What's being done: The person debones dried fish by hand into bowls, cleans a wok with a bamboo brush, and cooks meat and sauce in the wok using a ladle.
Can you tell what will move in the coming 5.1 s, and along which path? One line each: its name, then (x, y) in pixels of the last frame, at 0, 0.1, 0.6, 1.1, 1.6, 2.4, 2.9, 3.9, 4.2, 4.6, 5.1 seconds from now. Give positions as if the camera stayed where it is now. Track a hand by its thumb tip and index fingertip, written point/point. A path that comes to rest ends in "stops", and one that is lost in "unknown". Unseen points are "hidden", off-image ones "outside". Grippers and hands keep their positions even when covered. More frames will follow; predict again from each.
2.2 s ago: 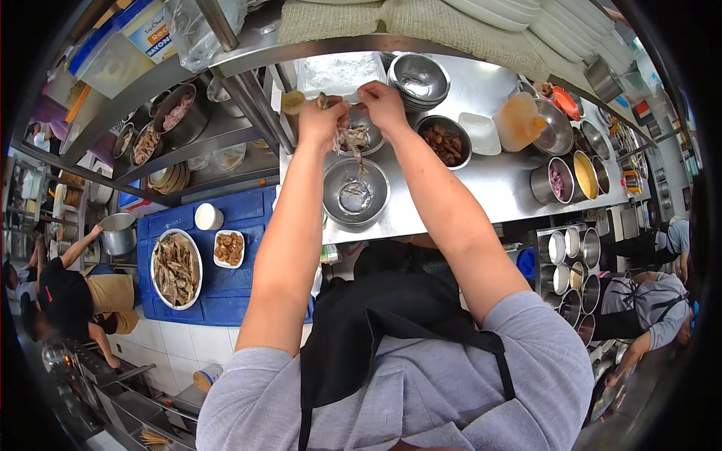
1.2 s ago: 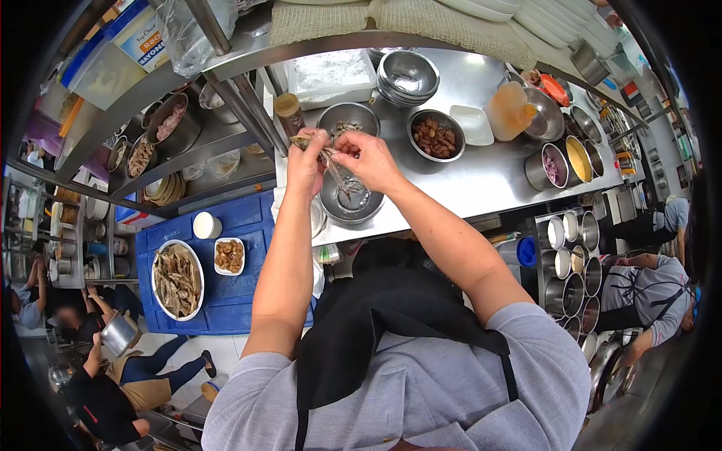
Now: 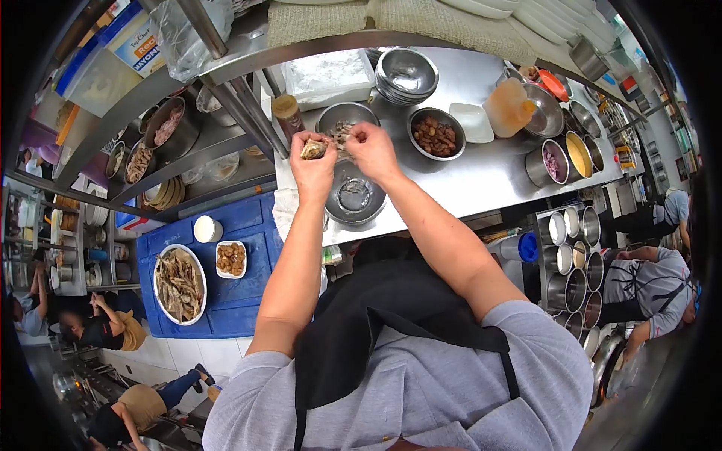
dried fish: (317, 148) (312, 149) (303, 152) (328, 157) (322, 160) (331, 154) (332, 155) (357, 190) (357, 190) hidden hidden
left hand: (333, 144)/(319, 137) (325, 143)/(310, 138) (317, 146)/(301, 138) (326, 148)/(310, 137) (326, 150)/(317, 145) (344, 149)/(341, 149) (342, 151)/(340, 152) (348, 173)/(341, 171) (351, 201)/(344, 184) (505, 250)/(519, 229) (560, 407)/(566, 404)
right hand: (346, 142)/(349, 141) (350, 140)/(351, 140) (330, 151)/(331, 150) (348, 151)/(347, 148) (365, 127)/(360, 130) (347, 139)/(346, 139) (356, 129)/(359, 128) (383, 148)/(387, 144) (393, 184)/(381, 166) (540, 351)/(549, 341) outside

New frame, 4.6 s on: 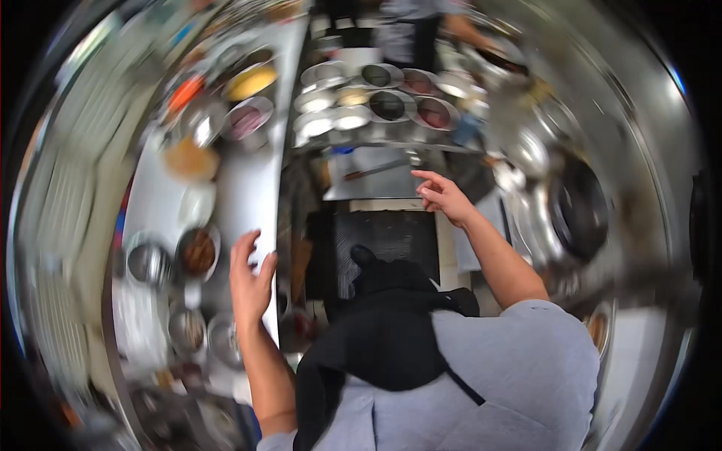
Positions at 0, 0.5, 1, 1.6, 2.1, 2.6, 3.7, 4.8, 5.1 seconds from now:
steel ladle with wooden handle: hidden (577, 280) (558, 296) (636, 192) (569, 128) (572, 115) (555, 117) (583, 130) (579, 170)
left hand: (273, 258)/(257, 235) (507, 155)/(507, 145) (545, 167)/(547, 167) (564, 116)/(564, 114) (549, 103)/(547, 107) (543, 128)/(542, 128) (555, 121)/(553, 123) (581, 129)/(581, 133) (575, 174)/(576, 171)
right hand: (422, 192)/(414, 174) (596, 255)/(594, 249) (545, 296)/(553, 307) (624, 197)/(624, 200) (560, 131)/(562, 132) (567, 121)/(565, 121) (557, 125)/(552, 125) (581, 153)/(581, 152) (580, 190)/(579, 189)

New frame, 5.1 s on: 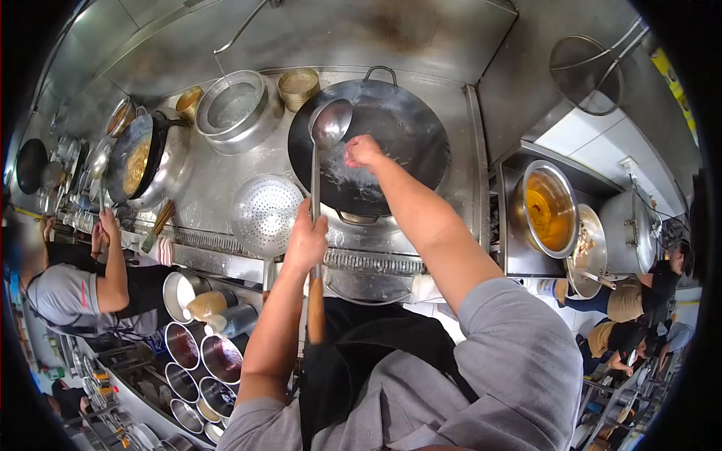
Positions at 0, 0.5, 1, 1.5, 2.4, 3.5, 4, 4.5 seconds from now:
steel ladle with wooden handle: (316, 186) (417, 147) (303, 109) (230, 112) (473, 165) (466, 221) stops
bamboo wok brush: (451, 258) (451, 258) (451, 258) (451, 258) (451, 258) (465, 256) (343, 133) (345, 133)
small white cloth: (312, 276) (312, 276) (311, 280) (306, 365) (313, 262) (307, 202) (302, 189) (301, 189)
left hand: (323, 218)/(317, 201) (301, 212)/(300, 196) (312, 282)/(292, 259) (297, 363)/(297, 355) (300, 256)/(316, 254) (320, 196)/(308, 192) (306, 195)/(286, 191) (304, 192)/(287, 186)
right hand: (346, 149)/(342, 149) (435, 217)/(436, 213) (305, 156)/(313, 130) (223, 116)/(229, 118) (489, 218)/(486, 190) (479, 285)/(473, 266) (335, 147)/(341, 138) (340, 144)/(346, 133)

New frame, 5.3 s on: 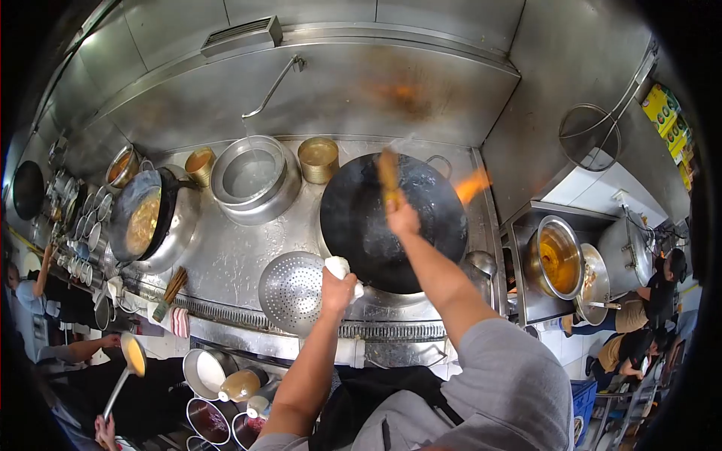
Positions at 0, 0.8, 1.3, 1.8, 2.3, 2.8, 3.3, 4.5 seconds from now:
black wok: (393, 223) (389, 232) (410, 217) (410, 211) (392, 224) (393, 222) stops
bamboo wok brush: (390, 180) (428, 289) (502, 278) (499, 250) (438, 185) (486, 157) (459, 187) (482, 181)
small white cloth: (340, 271) (323, 278) (328, 223) (333, 261) (386, 292) (387, 292) (357, 329) (389, 290)
left hand: (350, 277)/(341, 265) (347, 291)/(345, 283) (373, 256)/(357, 240) (373, 286)/(358, 266) (404, 293)/(400, 300) (398, 291)/(398, 296) (362, 326)/(359, 317) (417, 303)/(415, 300)
right hand: (391, 203)/(400, 192) (446, 293)/(437, 274) (509, 282)/(501, 277) (507, 254)/(499, 252) (428, 188)/(433, 182) (477, 173)/(487, 167) (444, 215)/(450, 206) (486, 200)/(493, 205)

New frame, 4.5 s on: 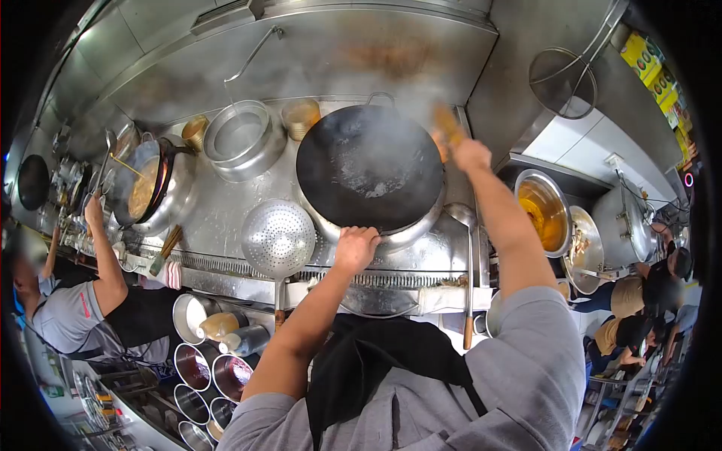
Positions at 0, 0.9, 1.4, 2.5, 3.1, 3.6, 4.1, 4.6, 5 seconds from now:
steel ladle with wooden handle: (470, 265) (468, 264) (554, 271) (435, 204) (327, 301) outside outside (321, 405) (452, 262)
bamboo wok brush: (450, 127) (445, 275) stops
small white cloth: (358, 232) (314, 300) stops
plastic jug of orange sauce: hidden hidden hidden outside outside outside outside outside (256, 368)
left hand: (377, 240)/(375, 237) (329, 351)/(326, 347) (321, 389)/(323, 384) (328, 404)/(325, 391) outside outside outside unknown
right hand: (452, 144)/(463, 151) (463, 321)/(466, 318) (525, 324)/(553, 303) (463, 260)/(458, 229) (394, 330)/(373, 326) outside/(354, 441) outside (411, 437)/(386, 419) (481, 331)/(470, 301)

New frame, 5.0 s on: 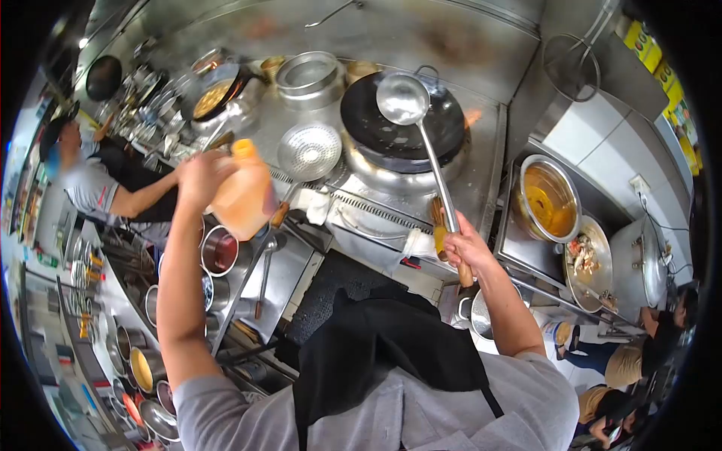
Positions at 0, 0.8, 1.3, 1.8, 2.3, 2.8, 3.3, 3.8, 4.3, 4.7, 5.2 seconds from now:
steel ladle with wooden handle: (434, 169) (418, 133) (391, 130) (402, 143) (411, 145) (423, 140) (402, 138) (402, 143) (408, 141) (419, 143) (420, 151)
plastic jug of orange sauce: (241, 194) (340, 95) (347, 104) (356, 101) (361, 92) (322, 77) (343, 112) (351, 112) (346, 105) (330, 90) (183, 280)
left hand: (233, 168)/(222, 158) (361, 77)/(361, 66) (366, 94)/(370, 85) (379, 99)/(385, 94) (383, 78)/(386, 70) (336, 50)/(334, 44) (360, 99)/(366, 90) (368, 101)/(375, 95) (364, 89)/(368, 82) (315, 71)/(309, 66) (160, 287)/(152, 287)
right hand: (447, 242)/(443, 211) (413, 177)/(417, 163) (389, 167)/(393, 159) (396, 177)/(398, 168) (404, 171)/(407, 172) (418, 188)/(435, 162) (403, 185)/(414, 169) (400, 187)/(410, 171) (401, 187)/(416, 166) (435, 200)/(432, 172) (443, 192)/(430, 164)

